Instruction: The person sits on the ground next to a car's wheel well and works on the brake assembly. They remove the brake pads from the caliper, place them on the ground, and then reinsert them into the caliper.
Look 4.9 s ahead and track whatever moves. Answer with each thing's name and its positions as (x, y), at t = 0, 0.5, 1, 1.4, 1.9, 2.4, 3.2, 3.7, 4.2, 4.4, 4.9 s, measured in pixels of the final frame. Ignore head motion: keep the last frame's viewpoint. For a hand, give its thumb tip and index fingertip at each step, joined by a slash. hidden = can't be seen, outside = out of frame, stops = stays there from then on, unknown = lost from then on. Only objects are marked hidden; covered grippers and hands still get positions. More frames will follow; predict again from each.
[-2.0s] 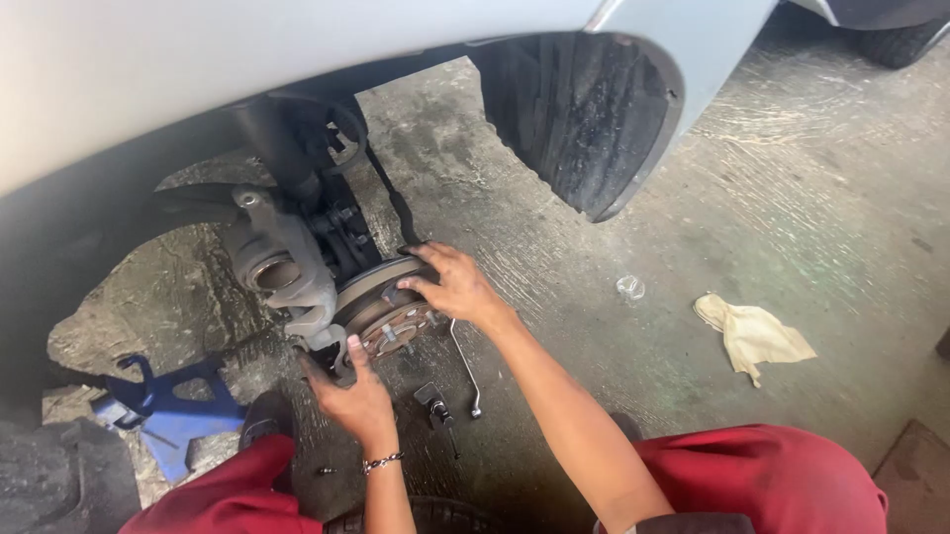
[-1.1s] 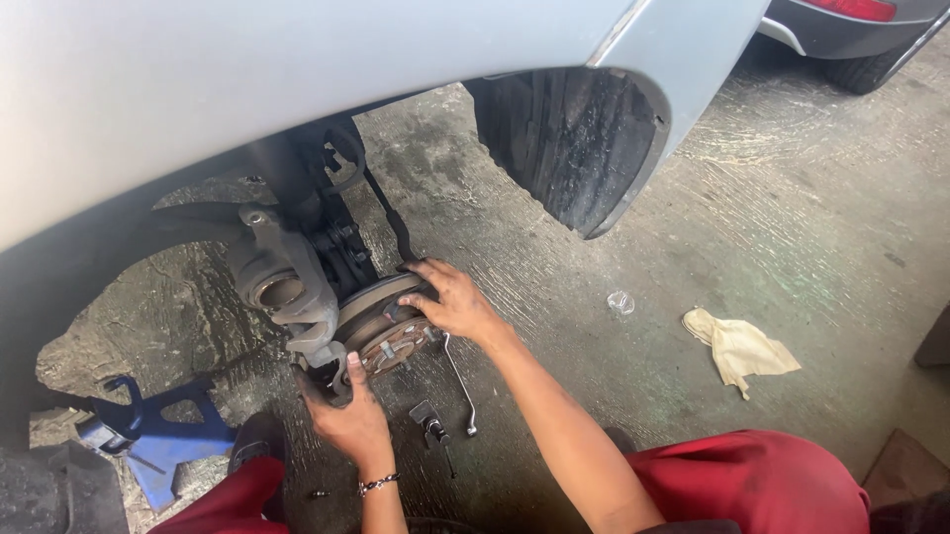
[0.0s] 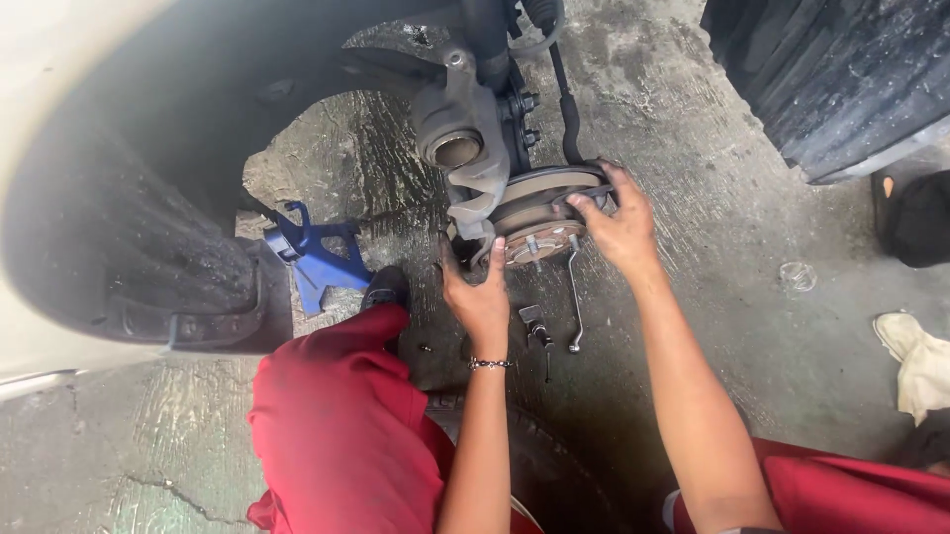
dark gray piece of sandpaper: (585, 199) (584, 197) (602, 217) (597, 209) (598, 210) (590, 210) (559, 202) (556, 201) (556, 200) (526, 203) (531, 199)
left hand: (500, 243)/(444, 239) (500, 242)/(441, 237) (504, 244)/(447, 239) (501, 244)/(453, 237) (501, 242)/(452, 226) (503, 242)/(445, 232) (496, 250)/(457, 231) (444, 267)/(441, 256) (441, 267)/(444, 249) (438, 274)/(439, 265) (448, 268)/(447, 243)
right hand: (570, 202)/(603, 163) (574, 200)/(595, 166) (581, 215)/(612, 202) (576, 214)/(637, 171) (585, 214)/(650, 179) (569, 212)/(636, 175) (544, 206)/(633, 129) (539, 206)/(641, 126) (541, 205)/(640, 132) (512, 213)/(607, 124) (514, 210)/(615, 123)

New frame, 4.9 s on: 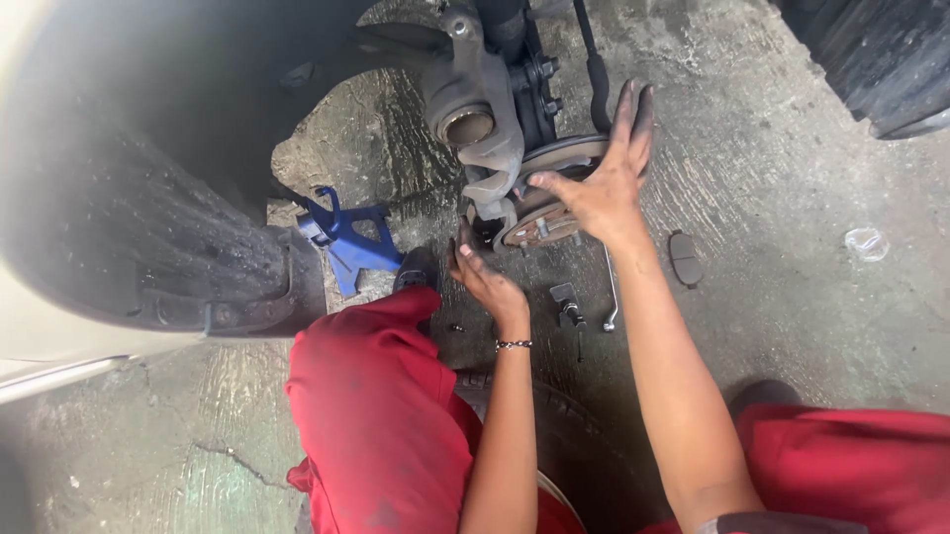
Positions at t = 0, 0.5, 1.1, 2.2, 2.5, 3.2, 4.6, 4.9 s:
dark gray piece of sandpaper: (546, 175) (540, 180) (548, 176) (537, 175) (582, 168) (540, 183) (587, 171) (539, 182)
left hand: (465, 253)/(465, 226) (464, 250)/(464, 229) (471, 238)/(472, 212) (468, 252)/(466, 244) (465, 251)/(463, 243) (468, 249)/(466, 228) (468, 249)/(457, 244) (475, 244)/(470, 222)
right hand: (530, 187)/(634, 81) (517, 195)/(621, 96) (535, 190)/(638, 88) (529, 190)/(631, 81) (565, 178)/(678, 88) (529, 191)/(637, 84) (573, 185)/(680, 96) (527, 190)/(633, 77)

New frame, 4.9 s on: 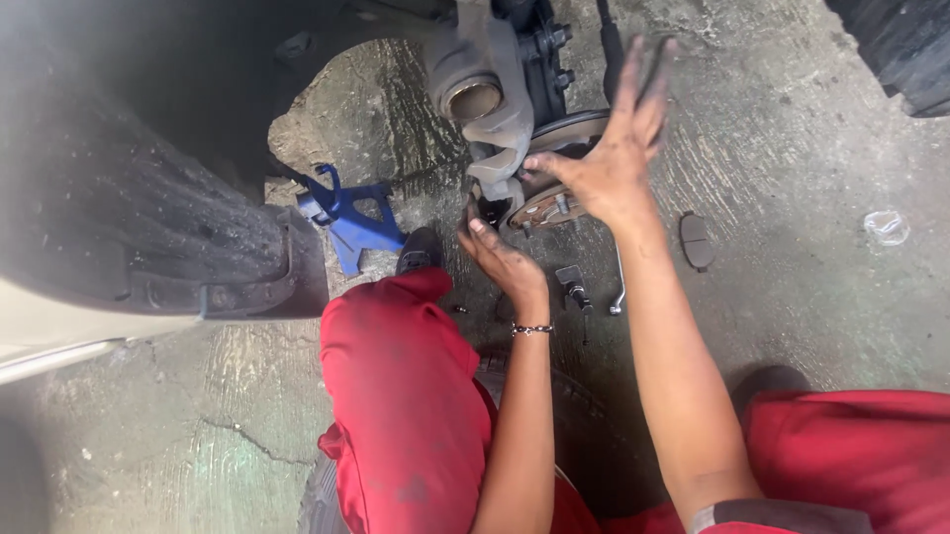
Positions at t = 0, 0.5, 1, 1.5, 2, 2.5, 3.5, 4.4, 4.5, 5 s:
dark gray piece of sandpaper: (543, 157) (547, 159) (597, 147) (607, 147) (597, 147) (608, 146) (572, 159) (581, 152) (602, 148) (566, 163)
left hand: (475, 224)/(471, 200) (471, 234)/(447, 205) (466, 222)/(470, 197) (458, 226)/(467, 209) (469, 232)/(459, 202) (467, 231)/(461, 205) (468, 231)/(465, 205) (471, 233)/(462, 200) (468, 237)/(458, 195) (456, 236)/(455, 215)
right hand: (531, 165)/(649, 40) (531, 165)/(644, 47) (574, 156)/(701, 55) (592, 153)/(722, 70) (581, 155)/(711, 66) (588, 157)/(706, 73) (554, 166)/(674, 70) (561, 164)/(672, 59) (582, 159)/(694, 64) (545, 171)/(653, 62)

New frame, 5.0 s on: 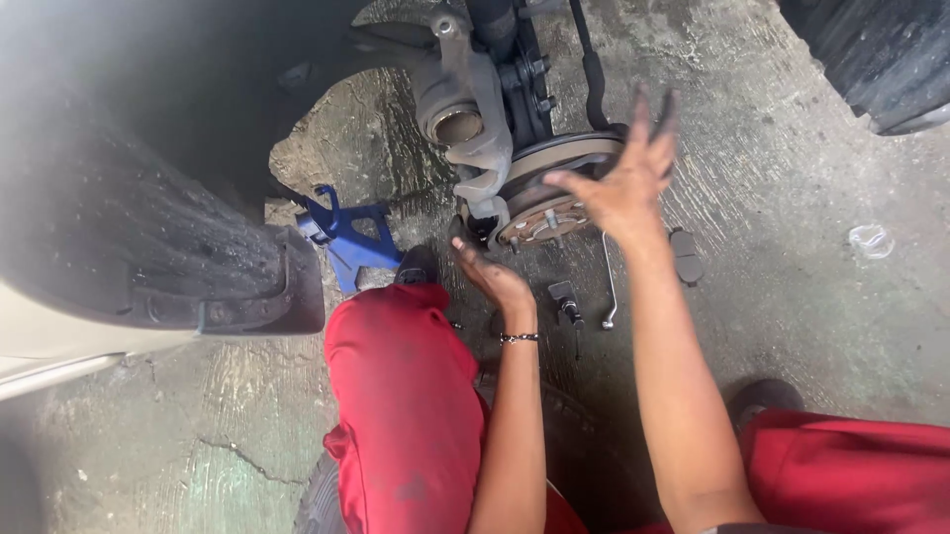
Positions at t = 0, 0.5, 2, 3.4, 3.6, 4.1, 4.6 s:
dark gray piece of sandpaper: (564, 174) (525, 179) (599, 157) (558, 172) (547, 172) stops
left hand: (457, 245)/(457, 225) (462, 244)/(455, 231) (459, 236)/(461, 226) (460, 234)/(462, 220) (449, 240)/(464, 216) (466, 231)/(484, 207) (462, 236)/(470, 220)
right hand: (544, 182)/(646, 76) (508, 191)/(599, 71) (586, 175)/(708, 87) (543, 174)/(664, 65) (540, 180)/(653, 63) (537, 181)/(651, 60) (533, 179)/(644, 62)

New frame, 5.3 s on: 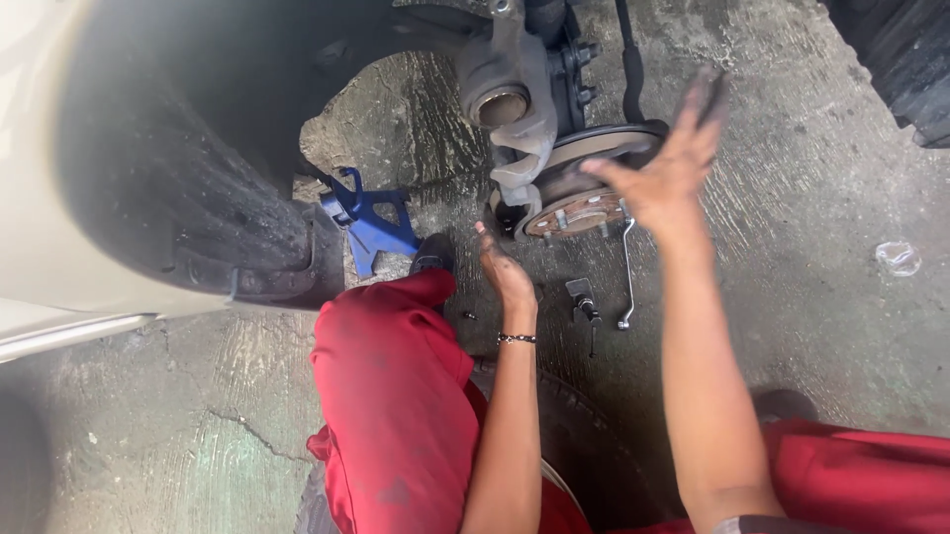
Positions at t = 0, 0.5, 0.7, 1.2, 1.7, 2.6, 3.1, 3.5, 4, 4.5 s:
dark gray piece of sandpaper: (600, 160) (630, 152) (617, 159) (612, 157) (600, 160) (600, 161) (651, 143) (648, 151) (672, 154) (666, 145)
left hand: (482, 230)/(496, 216) (475, 224)/(485, 205) (480, 219)/(490, 205) (457, 235)/(457, 205) (467, 223)/(475, 193) (485, 218)/(497, 206) (484, 220)/(489, 208) (483, 223)/(486, 210) (482, 223)/(489, 210) (490, 220)/(494, 209)
right hand: (586, 170)/(709, 64) (619, 168)/(749, 63) (604, 170)/(732, 65) (598, 166)/(722, 51) (591, 172)/(707, 57) (585, 168)/(697, 58) (639, 159)/(746, 68) (628, 158)/(725, 93) (634, 152)/(720, 128) (640, 149)/(678, 132)

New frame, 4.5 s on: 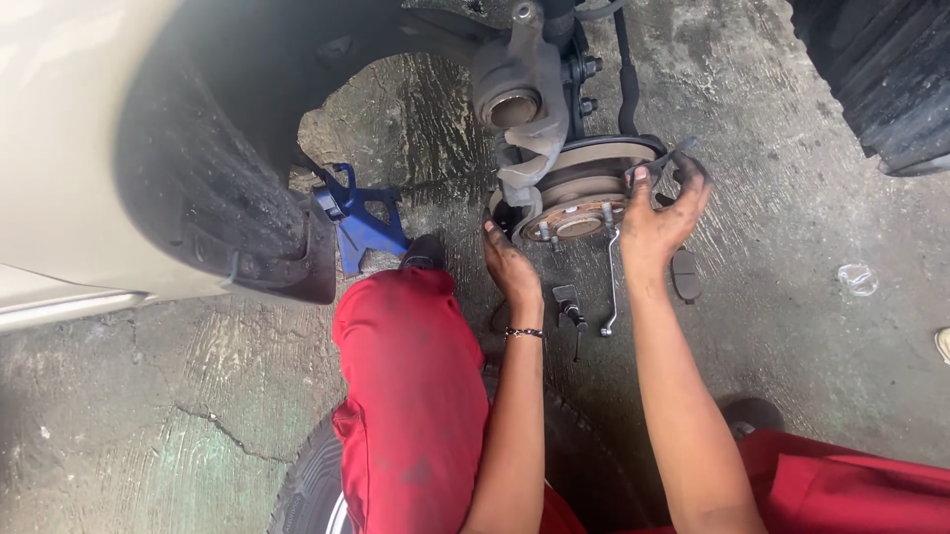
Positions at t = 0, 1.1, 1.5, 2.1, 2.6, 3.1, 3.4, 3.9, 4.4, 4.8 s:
round metal brake disc with wheel studs: (574, 194) (575, 193) (572, 191) (582, 192) (576, 188) (588, 186) (586, 188) (587, 183) (599, 187) (589, 184)
dark gray piece of sandpaper: (662, 168) (662, 170) (648, 174) (658, 168) (661, 164) (626, 167) (673, 162) (680, 157) (649, 163) (644, 157)
left hand: (489, 226)/(491, 216) (489, 224)/(489, 213) (489, 224)/(491, 216) (498, 226)/(499, 198) (494, 220)/(490, 207) (506, 221)/(515, 203) (502, 221)/(495, 208) (503, 222)/(497, 209) (534, 224)/(514, 195) (509, 219)/(501, 199)
right hand: (638, 170)/(673, 156) (641, 177)/(667, 167) (566, 177)/(632, 168) (599, 172)/(673, 158) (601, 154)/(671, 143) (549, 179)/(626, 158) (581, 159)/(661, 146) (621, 151)/(687, 136) (579, 179)/(648, 152) (568, 178)/(643, 144)

